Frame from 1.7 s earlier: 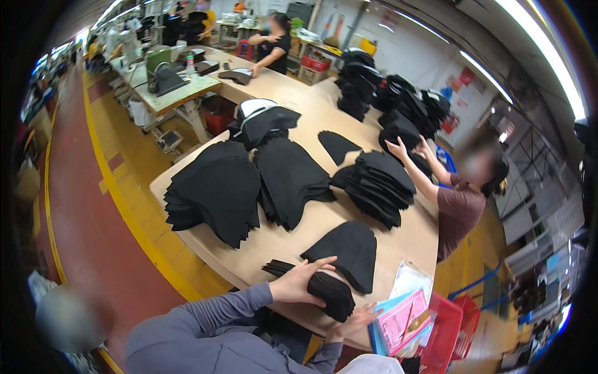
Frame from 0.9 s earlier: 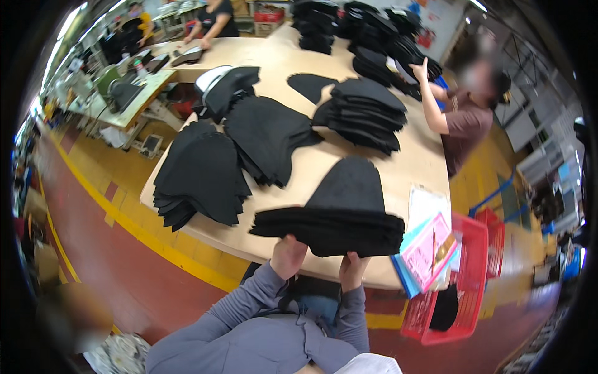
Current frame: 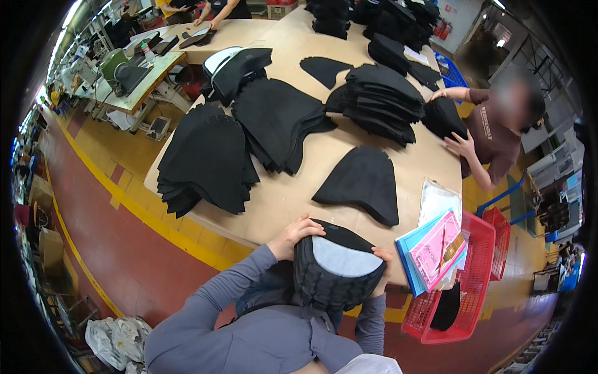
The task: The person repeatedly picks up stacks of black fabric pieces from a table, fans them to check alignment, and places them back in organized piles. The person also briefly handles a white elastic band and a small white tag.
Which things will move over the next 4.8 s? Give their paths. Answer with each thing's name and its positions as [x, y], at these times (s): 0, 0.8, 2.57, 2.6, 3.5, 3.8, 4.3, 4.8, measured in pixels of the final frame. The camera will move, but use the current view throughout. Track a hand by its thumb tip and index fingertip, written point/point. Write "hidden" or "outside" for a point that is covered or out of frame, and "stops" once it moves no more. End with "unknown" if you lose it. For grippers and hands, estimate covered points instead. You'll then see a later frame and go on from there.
stack of black fabric pieces with grey patch: [338, 266] [334, 249] [332, 245] [331, 247] [345, 245] [346, 237] [348, 220] [347, 217]
left hand: [313, 249]/[322, 233] [279, 146]/[261, 143] [314, 242]/[309, 215] [314, 243]/[309, 217] [323, 250]/[332, 200] [319, 249]/[329, 194] [323, 234]/[331, 198] [324, 210]/[315, 177]
right hand: [369, 258]/[376, 252] [364, 256]/[362, 261] [366, 263]/[374, 250] [364, 264]/[372, 251] [354, 268]/[383, 243] [347, 265]/[384, 229] [351, 253]/[390, 218] [354, 240]/[370, 221]

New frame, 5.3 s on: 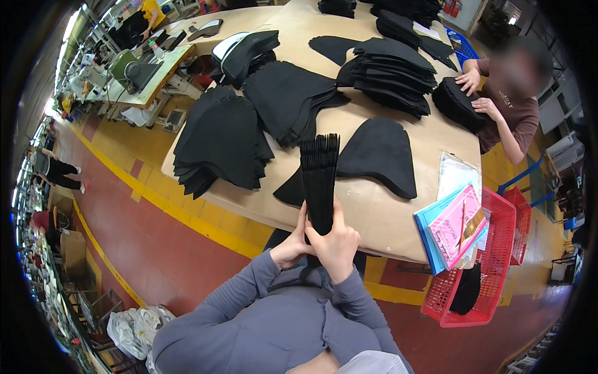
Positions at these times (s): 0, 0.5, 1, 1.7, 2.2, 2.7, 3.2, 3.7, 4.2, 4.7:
stack of black fabric pieces with grey patch: [319, 182] [313, 190] [318, 193] [321, 192] [327, 195] [330, 195] [328, 192] stops
left hand: [326, 250]/[314, 202] [319, 248]/[315, 215] [313, 249]/[315, 230] [314, 247]/[317, 229] [316, 248]/[319, 224] [319, 246]/[319, 223] [319, 244]/[317, 222] [318, 241]/[319, 222] [317, 242]/[317, 221] [311, 241]/[317, 221]
right hand: [308, 223]/[335, 196] [325, 218]/[332, 195] [335, 207]/[353, 182] [351, 212]/[356, 198] [343, 211]/[366, 195] [346, 212]/[357, 199] [321, 213]/[339, 201] [338, 215]/[335, 202] [338, 212]/[336, 196] [324, 214]/[334, 196]

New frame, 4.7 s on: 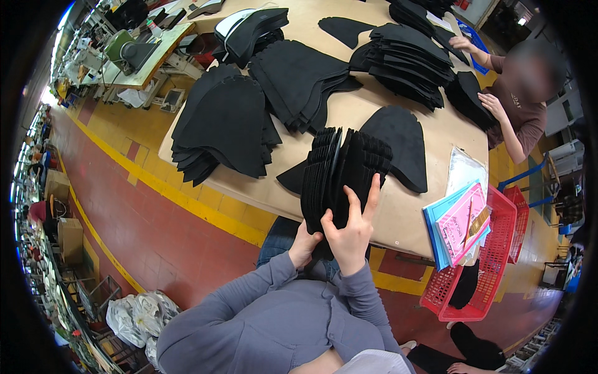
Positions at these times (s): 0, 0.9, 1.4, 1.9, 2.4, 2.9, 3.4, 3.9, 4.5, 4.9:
stack of black fabric pieces with grey patch: [341, 178] [343, 177] [344, 177] [345, 177] [355, 181] [369, 205] [368, 206] [316, 183] [371, 212] [411, 152]
stack of black fabric pieces: [397, 139] [397, 139] [397, 139] [397, 139] [397, 139] [397, 139] [397, 139] [397, 139] [397, 139] [385, 160]
thin bunch of black fabric pieces: hidden hidden hidden hidden [322, 180] [310, 94] [299, 69] stops
left hand: [321, 234]/[325, 210] [318, 233]/[328, 210] [320, 228]/[328, 212] [322, 229]/[329, 210] [328, 225]/[327, 212] [357, 151]/[309, 119] [381, 217]/[382, 192] [286, 213]/[279, 185] [333, 217]/[338, 186] [373, 153]/[369, 137]
right hand: [338, 207]/[349, 189] [341, 212]/[339, 201] [327, 210]/[337, 200] [334, 212]/[336, 200] [348, 215]/[370, 204] [380, 228]/[396, 211] [382, 221]/[399, 208] [309, 222]/[323, 187] [371, 239]/[397, 215] [426, 174]/[436, 167]

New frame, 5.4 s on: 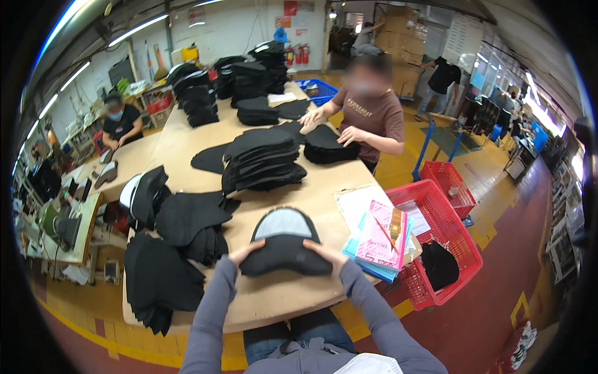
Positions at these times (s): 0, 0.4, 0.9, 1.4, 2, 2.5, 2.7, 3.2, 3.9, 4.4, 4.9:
stack of black fabric pieces with grey patch: [284, 240] [291, 266] [284, 260] [278, 272] [285, 280] [285, 280] [285, 280] [285, 280] [285, 280] [288, 324] [278, 305]
white elastic band: hidden hidden hidden hidden hidden hidden [431, 283] [313, 252] [280, 290] [289, 326] [290, 311]
left hand: [263, 241]/[268, 248] [267, 289]/[250, 264] [263, 292]/[243, 262] [250, 296]/[248, 282] [207, 287]/[201, 274] [200, 271]/[200, 264] [215, 264]/[216, 253] [316, 283]/[326, 255] [241, 295]/[243, 288] [253, 327]/[259, 328] [250, 305]/[256, 297]
right hand: [304, 242]/[304, 249] [310, 283]/[317, 264] [303, 284]/[311, 254] [301, 284]/[307, 276] [433, 256]/[432, 256] [428, 270]/[427, 266] [435, 274]/[433, 274] [316, 281]/[310, 273] [333, 280]/[331, 285] [329, 320]/[321, 322] [319, 286]/[312, 271]

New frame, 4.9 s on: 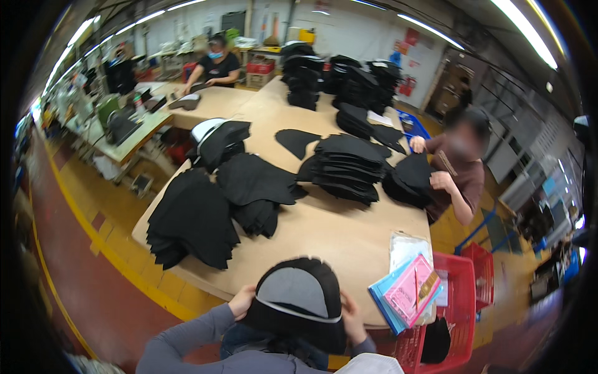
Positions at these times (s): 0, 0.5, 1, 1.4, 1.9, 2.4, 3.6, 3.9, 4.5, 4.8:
stack of black fabric pieces with grey patch: [297, 304] [313, 288] [313, 281] stops
white elastic band: [297, 313] [261, 265] [261, 271] [305, 254] [287, 264] [288, 272] [291, 271] [290, 270] [287, 273] [287, 276]
left hand: [264, 289]/[273, 285] [268, 279]/[278, 279] [280, 242]/[284, 231] [307, 254]/[310, 260] [283, 268]/[286, 271] [288, 275]/[288, 278] [287, 275]/[291, 280] [286, 276]/[288, 277] [285, 280]/[288, 285] [281, 275]/[285, 280]
right hand: [337, 305]/[338, 289] [352, 297]/[340, 290] [381, 261]/[379, 273] [307, 272]/[292, 278] [305, 245]/[299, 255] [296, 272]/[292, 266] [295, 268]/[293, 270] [295, 282]/[296, 279] stops

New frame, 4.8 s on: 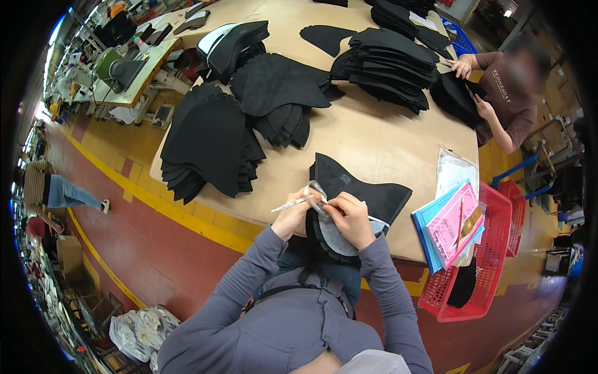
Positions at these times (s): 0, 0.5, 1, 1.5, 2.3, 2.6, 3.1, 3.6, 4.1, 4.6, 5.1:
stack of black fabric pieces with grey patch: [353, 208] [353, 208] [353, 208] [347, 214] [213, 3] [220, 33] stops
white elastic band: [319, 201] [318, 195] [319, 198] [326, 204] [190, 9] [207, 33] stops
left hand: [313, 195]/[319, 200] [303, 178]/[309, 184] [305, 182]/[310, 188] [327, 198]/[313, 192] [194, 24]/[217, 20] [213, 36]/[219, 51] [327, 132]/[332, 115] [266, 89]/[245, 80] [259, 88]/[254, 94] [280, 102]/[258, 102] [284, 101]/[252, 106]
right hand: [329, 207]/[331, 204] [328, 211]/[330, 214] [334, 206]/[340, 212] [387, 210]/[387, 205] [340, 175]/[346, 162] [339, 180]/[341, 174] [331, 179]/[330, 175] [360, 191]/[359, 187] stops

